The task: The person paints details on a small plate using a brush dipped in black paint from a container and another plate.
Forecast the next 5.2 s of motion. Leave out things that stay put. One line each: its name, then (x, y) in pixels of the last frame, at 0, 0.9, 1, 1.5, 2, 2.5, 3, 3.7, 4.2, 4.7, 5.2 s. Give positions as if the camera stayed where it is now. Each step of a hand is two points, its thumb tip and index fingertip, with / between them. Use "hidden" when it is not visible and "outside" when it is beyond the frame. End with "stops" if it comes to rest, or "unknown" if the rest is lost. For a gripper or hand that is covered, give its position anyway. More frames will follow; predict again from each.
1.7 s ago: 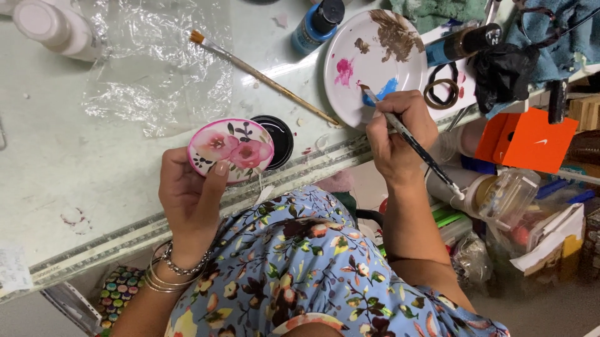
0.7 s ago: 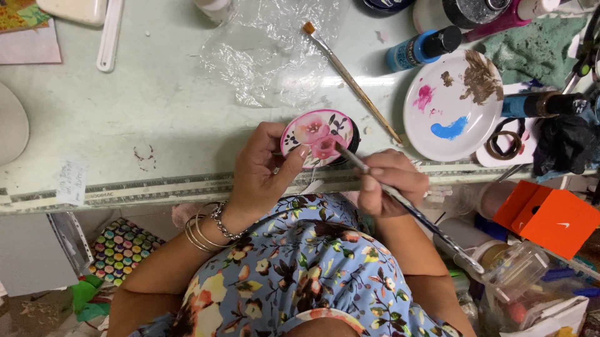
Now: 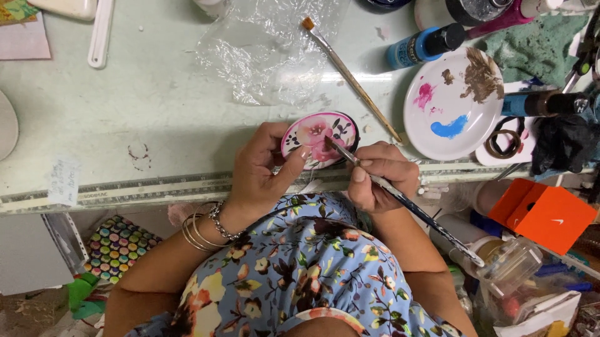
small pink-rimmed floral plate: (319, 139) (319, 140) (319, 140) (319, 141) (316, 131) (299, 126) (294, 117) (293, 119) (299, 124) (302, 124) (306, 125)
paintbrush with paint-stained black handle: (404, 200) (404, 199) (404, 199) (395, 209) (430, 212) (449, 215) (409, 192) (412, 183) (454, 197) (575, 199) (394, 188)
left hand: (300, 150)/(296, 140) (300, 150)/(296, 140) (300, 150)/(297, 140) (303, 151)/(298, 140) (296, 147)/(289, 132) (286, 139)/(277, 120) (275, 137)/(270, 114) (281, 136)/(271, 113) (285, 135)/(275, 117) (288, 141)/(280, 124) (288, 138)/(285, 121)
right hand: (356, 169)/(361, 170) (358, 165)/(363, 166) (359, 166)/(364, 166) (349, 176)/(353, 176) (393, 180)/(403, 182) (416, 184)/(418, 181) (376, 161)/(369, 159) (377, 155)/(366, 156) (411, 168)/(408, 158) (576, 215)/(567, 221) (382, 192)/(382, 191)

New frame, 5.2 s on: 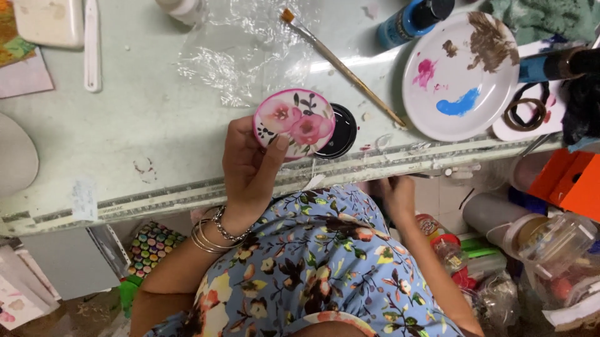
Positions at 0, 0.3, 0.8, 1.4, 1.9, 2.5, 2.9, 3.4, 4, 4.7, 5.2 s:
small pink-rimmed floral plate: (294, 124) (299, 128) (311, 134) (315, 139) (315, 139) (314, 134) (319, 139) (320, 139) (316, 139) (306, 144) (307, 141)
paintbrush with paint-stained black handle: (411, 175) (411, 177) (513, 221) (411, 189) (410, 187) (433, 198) (395, 196) (393, 195) (395, 216) (518, 152) (510, 152)
left hand: (277, 139)/(272, 122) (283, 144)/(281, 128) (298, 148)/(292, 136) (298, 151)/(296, 134) (296, 152)/(295, 136) (295, 147)/(293, 130) (302, 152)/(304, 137) (305, 152)/(306, 136) (298, 151)/(294, 131) (296, 156)/(284, 134) (299, 153)/(285, 129)
right hand: (398, 181)/(398, 180) (389, 178)/(389, 180) (422, 206)/(433, 199) (355, 155)/(361, 152) (352, 154)/(355, 152) (379, 166)/(390, 163) (343, 161)/(345, 159) (344, 157)/(345, 154) (353, 175)/(358, 178) (468, 112)/(466, 115) (468, 116)/(470, 118)

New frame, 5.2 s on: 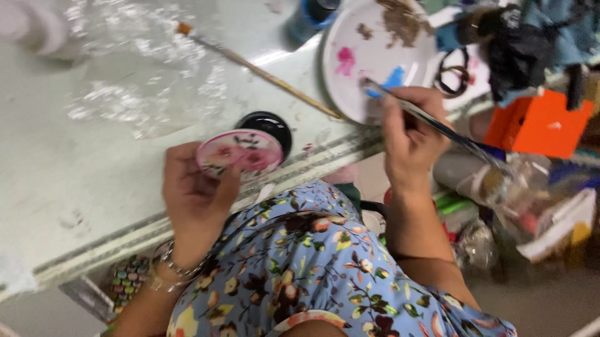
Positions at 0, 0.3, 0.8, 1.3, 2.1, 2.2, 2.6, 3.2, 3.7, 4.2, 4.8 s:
paintbrush with paint-stained black handle: (437, 126) (375, 198) (312, 200) (312, 200) (315, 203) (316, 204) (315, 204) (383, 195) (418, 137) stops
left hand: (233, 169)/(212, 147) (230, 166)/(217, 152) (228, 165)/(219, 155) (230, 168)/(221, 155) (228, 167)/(221, 156) (228, 167)/(220, 156) (230, 166)/(220, 156) (225, 167)/(210, 151) stops
right hand: (393, 98)/(396, 99) (336, 178)/(345, 176) (257, 175)/(254, 172) (256, 172)/(258, 169) (257, 166)/(262, 165) (258, 168)/(263, 167) (259, 165)/(264, 165) (338, 163)/(341, 160) (394, 93)/(390, 95) (389, 94)/(384, 97) (389, 98)/(387, 97)

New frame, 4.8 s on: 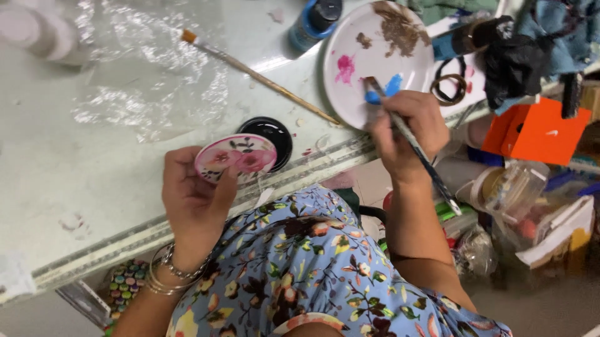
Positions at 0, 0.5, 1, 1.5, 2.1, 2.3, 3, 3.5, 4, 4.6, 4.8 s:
paintbrush with paint-stained black handle: (412, 144) (343, 210) (304, 203) (303, 204) (304, 204) (303, 204) (310, 203) (309, 204) (305, 209) (309, 207) (309, 205)
right hand: (385, 104)/(383, 103) (306, 174)/(314, 171) (253, 175)/(253, 174) (255, 174)/(255, 173) (257, 173)/(256, 171) (259, 175)/(257, 172) (261, 171)/(260, 168) (261, 175)/(265, 171) stops

